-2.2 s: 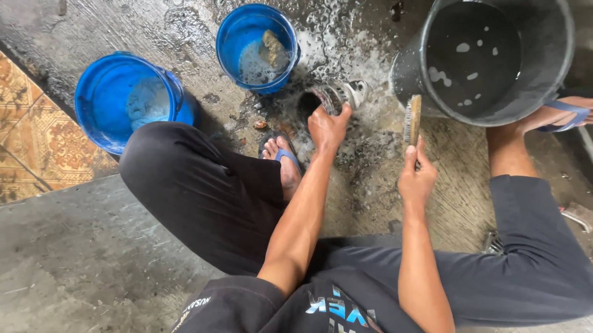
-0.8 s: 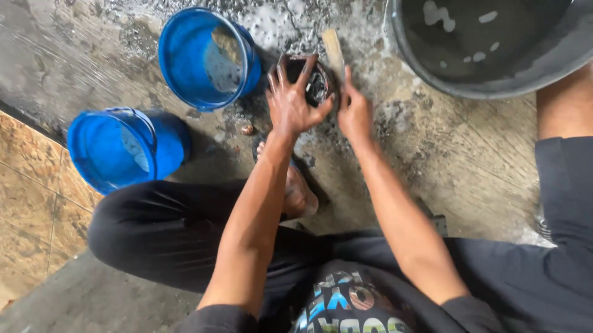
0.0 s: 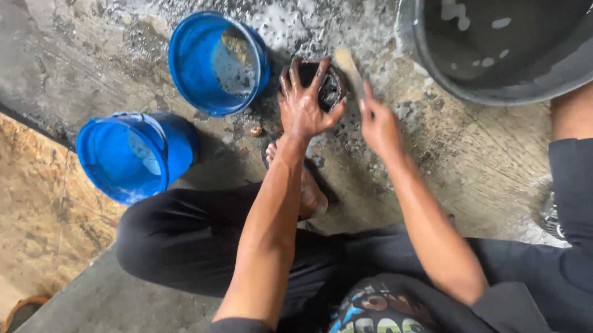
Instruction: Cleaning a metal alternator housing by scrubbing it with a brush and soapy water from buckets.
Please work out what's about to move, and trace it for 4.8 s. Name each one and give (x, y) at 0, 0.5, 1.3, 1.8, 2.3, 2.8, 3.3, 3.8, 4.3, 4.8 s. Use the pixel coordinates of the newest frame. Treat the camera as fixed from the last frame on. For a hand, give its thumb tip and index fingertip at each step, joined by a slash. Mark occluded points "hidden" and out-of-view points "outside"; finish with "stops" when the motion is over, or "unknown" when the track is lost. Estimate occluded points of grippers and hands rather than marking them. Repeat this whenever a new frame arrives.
wooden scrub brush: (352, 77) (359, 107) (361, 99) (357, 65) (361, 78) (374, 102) (371, 60) (357, 63) (316, 10) (280, 63)
metal alternator housing: (316, 85) (310, 87) (310, 91) (318, 94) (317, 95) (317, 98) (321, 95) (317, 95) (301, 107) (301, 107)
small blue bucket with sponge: (218, 64) (218, 64) (218, 64) (218, 64) (218, 64) (218, 64) (218, 64) (218, 64) (218, 64) (240, 51)
left hand: (346, 107)/(327, 61) (344, 108)/(327, 65) (345, 111)/(328, 66) (349, 110)/(334, 66) (350, 112)/(334, 66) (349, 112)/(334, 68) (353, 111)/(337, 66) (353, 103)/(331, 64) (246, 99)/(259, 109) (261, 92)/(230, 87)
right hand: (365, 107)/(363, 84) (370, 133)/(368, 114) (372, 127)/(371, 106) (365, 98)/(368, 80) (367, 111)/(370, 95) (373, 126)/(384, 110) (377, 87)/(385, 69) (366, 93)/(371, 73) (330, 63)/(334, 15) (297, 80)/(304, 66)

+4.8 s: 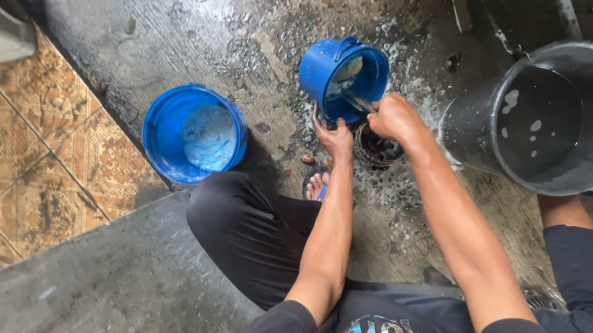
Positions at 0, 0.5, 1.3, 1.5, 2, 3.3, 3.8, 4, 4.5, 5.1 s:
wooden scrub brush: (359, 102) (350, 91) (442, 139) (418, 153) (405, 152) (400, 156) (400, 134) (403, 132) (402, 128) (408, 163)
metal alternator housing: (380, 143) (380, 143) (380, 143) (380, 143) (391, 124) (386, 124) (391, 130) (392, 128) (388, 127) (379, 125)
small blue bucket with sponge: (345, 80) (349, 69) (313, 55) (300, 58) stops
left hand: (340, 115)/(314, 102) (349, 115)/(327, 94) (331, 91)/(303, 102) (393, 117)/(366, 93) (403, 134)/(379, 103) (397, 134)/(376, 101) (386, 125)/(376, 102) (387, 122)/(377, 98) (381, 121)/(377, 98) (377, 121)/(371, 99)
right hand: (370, 119)/(375, 112) (348, 105)/(358, 107) (461, 143)/(426, 162) (415, 174)/(420, 164) (403, 176)/(408, 162) (399, 180)/(398, 180) (407, 156)/(405, 149) (403, 156)/(411, 142) (391, 157)/(405, 141) (399, 189)/(401, 179)

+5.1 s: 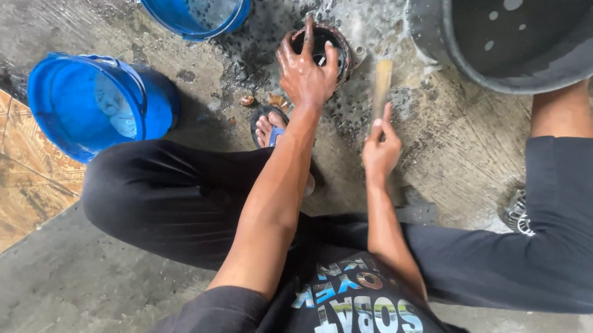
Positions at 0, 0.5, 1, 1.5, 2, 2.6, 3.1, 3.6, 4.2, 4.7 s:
wooden scrub brush: (381, 91) (371, 51) (364, 56) (370, 45) (374, 29) (369, 68) (444, 87) (464, 84) (429, 79) (379, 76)
metal alternator housing: (320, 56) (321, 51) (318, 45) (322, 50) (323, 46) (320, 48) (310, 33) (318, 56) (340, 52) (340, 52)
left hand: (328, 47)/(312, 18) (330, 44)/(314, 15) (330, 39)/(311, 8) (331, 41)/(312, 12) (331, 39)/(310, 11) (329, 38)/(309, 10) (338, 59)/(335, 60) (338, 64)/(323, 63) (348, 53)/(340, 65) (311, 52)/(328, 70)
right hand: (375, 125)/(377, 112) (371, 89)/(377, 71) (370, 89)/(371, 75) (378, 74)/(379, 59) (382, 54)/(383, 39) (376, 96)/(379, 79) (456, 117)/(459, 93) (473, 118)/(475, 91) (443, 111)/(443, 87) (396, 105)/(396, 83)

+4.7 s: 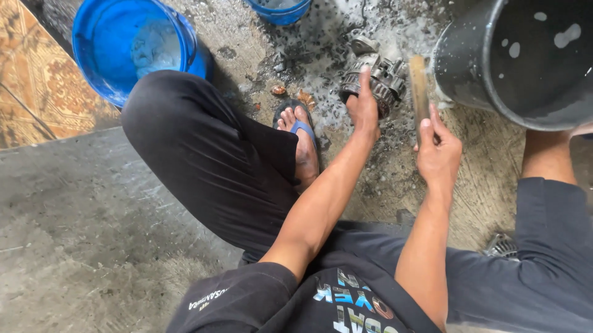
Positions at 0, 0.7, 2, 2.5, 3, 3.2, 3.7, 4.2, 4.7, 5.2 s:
wooden scrub brush: (420, 97) (388, 75) (456, 111) (428, 132) (454, 127) (451, 113) (334, 0) (312, 12) (370, 3) (403, 74)
metal alternator housing: (372, 80) (390, 93) (383, 85) (377, 83) (363, 78) stops
small blue bucket with sponge: (280, 7) (280, 7) (280, 7) (280, 7) (280, 7) outside outside outside outside outside
left hand: (367, 64)/(364, 89) (350, 83)/(364, 91) (371, 67)/(367, 90) (374, 72)/(366, 88) (300, 52)/(301, 76) (285, 3)/(272, 20) (308, 36)/(278, 14) (309, 41)/(300, 25) (298, 9)/(295, 22) (356, 32)/(333, 35)
right hand: (429, 124)/(431, 107) (418, 81)/(415, 73) (480, 134)/(482, 118) (443, 156)/(444, 143) (453, 159)/(465, 137) (442, 151)/(463, 123) (349, 38)/(354, 13) (309, 35)/(311, 40) (379, 37)/(374, 52) (369, 88)/(393, 96)

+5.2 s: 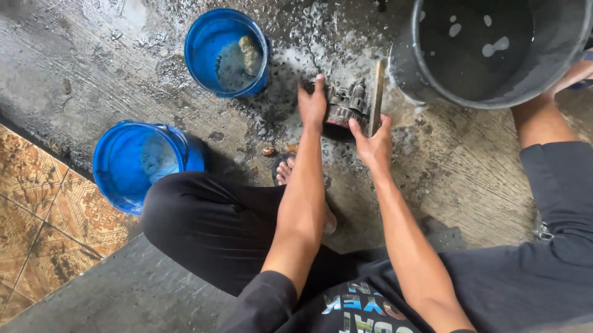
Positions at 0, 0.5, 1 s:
wooden scrub brush: (376, 96) (389, 112) (378, 132)
metal alternator housing: (347, 106) (354, 126) (362, 122)
left hand: (321, 76)/(305, 82) (331, 115)/(325, 112) (345, 112)/(338, 106)
right hand: (349, 120)/(376, 117) (374, 137)/(387, 127) (383, 154)/(387, 137)

